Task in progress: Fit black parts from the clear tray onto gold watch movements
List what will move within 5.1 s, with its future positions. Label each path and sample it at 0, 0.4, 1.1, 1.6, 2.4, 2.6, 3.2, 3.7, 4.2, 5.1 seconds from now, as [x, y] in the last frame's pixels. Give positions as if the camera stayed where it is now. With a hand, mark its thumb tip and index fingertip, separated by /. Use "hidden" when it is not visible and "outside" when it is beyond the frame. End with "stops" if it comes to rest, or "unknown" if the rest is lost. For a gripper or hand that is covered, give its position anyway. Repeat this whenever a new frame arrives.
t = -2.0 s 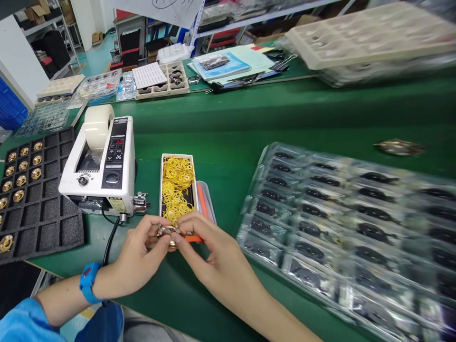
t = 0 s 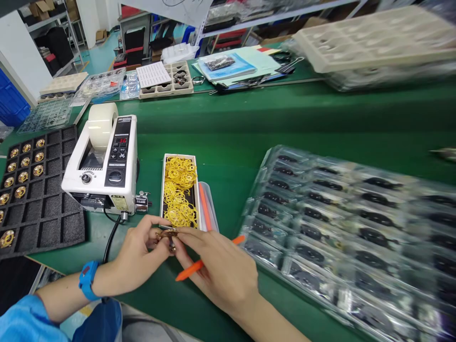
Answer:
gold watch case: [167, 237] [163, 245] [166, 237] [164, 236] [174, 246] [185, 259] [191, 260] [182, 256] [180, 255] [174, 259]
orange plastic stick: [210, 258] [210, 260] [208, 257] [209, 249] [210, 239] [207, 234] [206, 244] [205, 243] [204, 242] [204, 247]
piece of clear tape: hidden hidden hidden hidden hidden [149, 219] [174, 247] [177, 250] [178, 249] [180, 255]
left hand: [175, 240]/[170, 231] [183, 242]/[165, 240] [181, 234]/[166, 239] [161, 241]/[179, 225] [114, 209]/[116, 221] [147, 224]/[138, 240] [177, 242]/[168, 253] [175, 244]/[167, 255] [172, 242]/[168, 254] [188, 247]/[194, 239]
right hand: [180, 242]/[174, 239] [180, 239]/[175, 246] [181, 234]/[184, 257] [181, 230]/[179, 247] [182, 236]/[180, 241] [188, 233]/[185, 246] [188, 236]/[190, 253] [188, 238]/[189, 254] [188, 237]/[192, 254] [192, 241]/[190, 254]

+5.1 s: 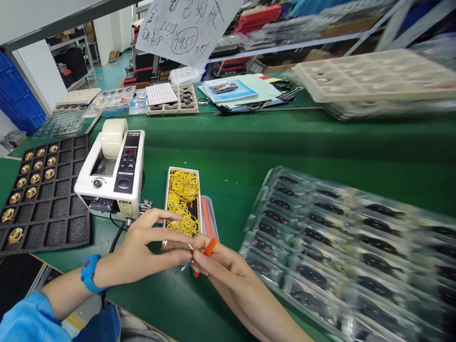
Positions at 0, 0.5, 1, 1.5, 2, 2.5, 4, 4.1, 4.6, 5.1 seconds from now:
gold watch case: [177, 248] [174, 265] [194, 200] [212, 168] stops
gold watch case: [31, 193] [31, 193] [31, 193] [32, 197] [35, 174] [171, 225] [178, 223] [180, 225] [172, 225] [175, 235]
orange plastic stick: [205, 256] [199, 258] [235, 195] [264, 166] [276, 229] [243, 243] [247, 275] [238, 269] [206, 273] [255, 268]
left hand: [189, 255]/[196, 247] [202, 284]/[202, 258] [92, 224]/[97, 213] [37, 197]/[34, 198] [35, 178]/[30, 178] [176, 222]/[176, 212] [180, 231]/[176, 212] [181, 232]/[178, 213] [174, 228]/[174, 214] [187, 241]/[176, 226]
right hand: [193, 248]/[192, 262] [187, 251]/[173, 251] [209, 201]/[210, 201] [229, 162]/[224, 164] [250, 215]/[234, 225] [246, 229]/[211, 239] [212, 255]/[206, 243] [206, 250]/[196, 237] [202, 265]/[179, 251] [226, 246]/[213, 244]

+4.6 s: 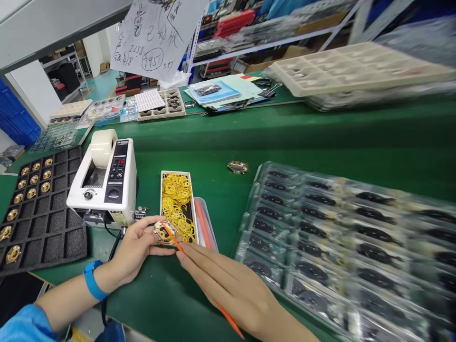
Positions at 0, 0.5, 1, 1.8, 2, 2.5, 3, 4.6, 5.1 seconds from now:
gold watch case: [165, 233] [167, 243] [160, 244] [174, 246] [170, 238] [165, 242] [170, 259] [159, 234] [167, 238]
orange plastic stick: [203, 280] [247, 273] [237, 272] [191, 250] [188, 261] [210, 237] [403, 256] [244, 309] [217, 246]
black round watch dial: hidden hidden hidden hidden hidden hidden hidden [186, 261] [174, 244]
left hand: [168, 236]/[168, 221] [180, 248]/[171, 233] [178, 243]/[165, 237] [175, 257]/[181, 234] [169, 253]/[173, 230] [173, 244]/[169, 232] [177, 244]/[172, 249] [175, 249]/[170, 224] [176, 258]/[175, 230]
right hand: [198, 272]/[175, 259] [219, 250]/[205, 250] [215, 252]/[194, 244] [187, 242]/[179, 246] [183, 251]/[178, 261] [202, 231]/[197, 239] [377, 247]/[359, 247] [201, 268]/[192, 271] [180, 240]/[179, 250]

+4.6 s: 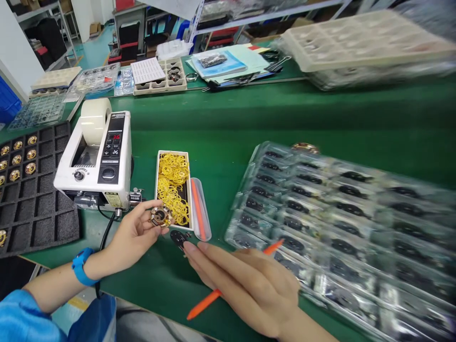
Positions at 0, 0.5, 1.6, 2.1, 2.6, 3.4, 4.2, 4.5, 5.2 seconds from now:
gold watch case: [161, 217] [166, 222] [164, 221] [162, 222] stops
orange plastic stick: [235, 280] [213, 224] [196, 231] [190, 226] [191, 220] [204, 240] [198, 236] stops
black round watch dial: [180, 238] [169, 224] [165, 223] [163, 217] [163, 220] hidden hidden hidden hidden
left hand: [170, 228]/[165, 204] [171, 236]/[171, 210] [178, 232]/[168, 213] [173, 220]/[163, 212] [173, 222]/[165, 216] [173, 222]/[160, 218] [173, 226]/[170, 215] stops
right hand: [194, 245]/[186, 248] [176, 219]/[174, 229] [172, 217]/[170, 225] [166, 217]/[170, 213] [165, 217]/[174, 231] [173, 221]/[168, 222] [173, 221]/[166, 225] [173, 222]/[167, 225] [172, 227]/[166, 222]

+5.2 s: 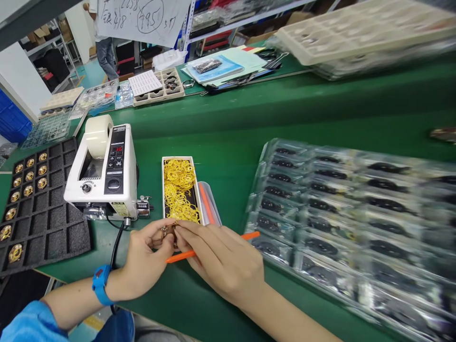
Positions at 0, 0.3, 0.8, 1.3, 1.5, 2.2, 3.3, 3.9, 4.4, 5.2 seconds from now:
gold watch case: [170, 233] [169, 233] [169, 232] [169, 235] [169, 236] [171, 236] [169, 236] [169, 241] [170, 242] [170, 236]
orange plastic stick: [212, 248] [211, 247] [211, 245] [208, 249] [209, 250] [214, 253] [208, 257] [207, 270] [215, 274] [220, 256]
left hand: [185, 236]/[181, 225] [185, 236]/[181, 226] [184, 235]/[178, 224] [185, 233]/[171, 236] [185, 234]/[172, 237] [174, 241]/[178, 237] [174, 235]/[167, 235] [176, 244]/[171, 241] [179, 251]/[173, 246] [186, 238]/[176, 243]
right hand: [182, 237]/[176, 231] [183, 234]/[174, 231] [184, 230]/[177, 230] [179, 233]/[176, 233] [179, 235]/[174, 234] [181, 240]/[177, 237] [178, 238]/[174, 240] [183, 241]/[176, 246] [184, 244]/[192, 267] [185, 236]/[199, 265]

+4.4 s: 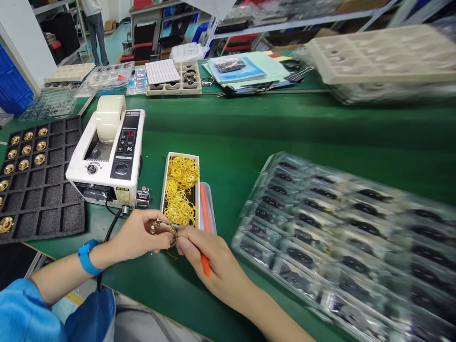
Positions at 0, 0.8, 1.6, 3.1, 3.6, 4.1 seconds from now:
gold watch case: [165, 231] [168, 225] [168, 224] hidden [170, 227] [177, 230]
orange plastic stick: [205, 264] [214, 248] [216, 242] hidden [216, 236] [217, 234]
left hand: [173, 240]/[168, 235] [184, 229]/[172, 232] [181, 226]/[167, 233] [92, 198]/[101, 208] [118, 203]/[117, 217] [172, 228]/[160, 244]
right hand: [180, 234]/[184, 256] [184, 227]/[190, 255] [184, 224]/[186, 250] unknown

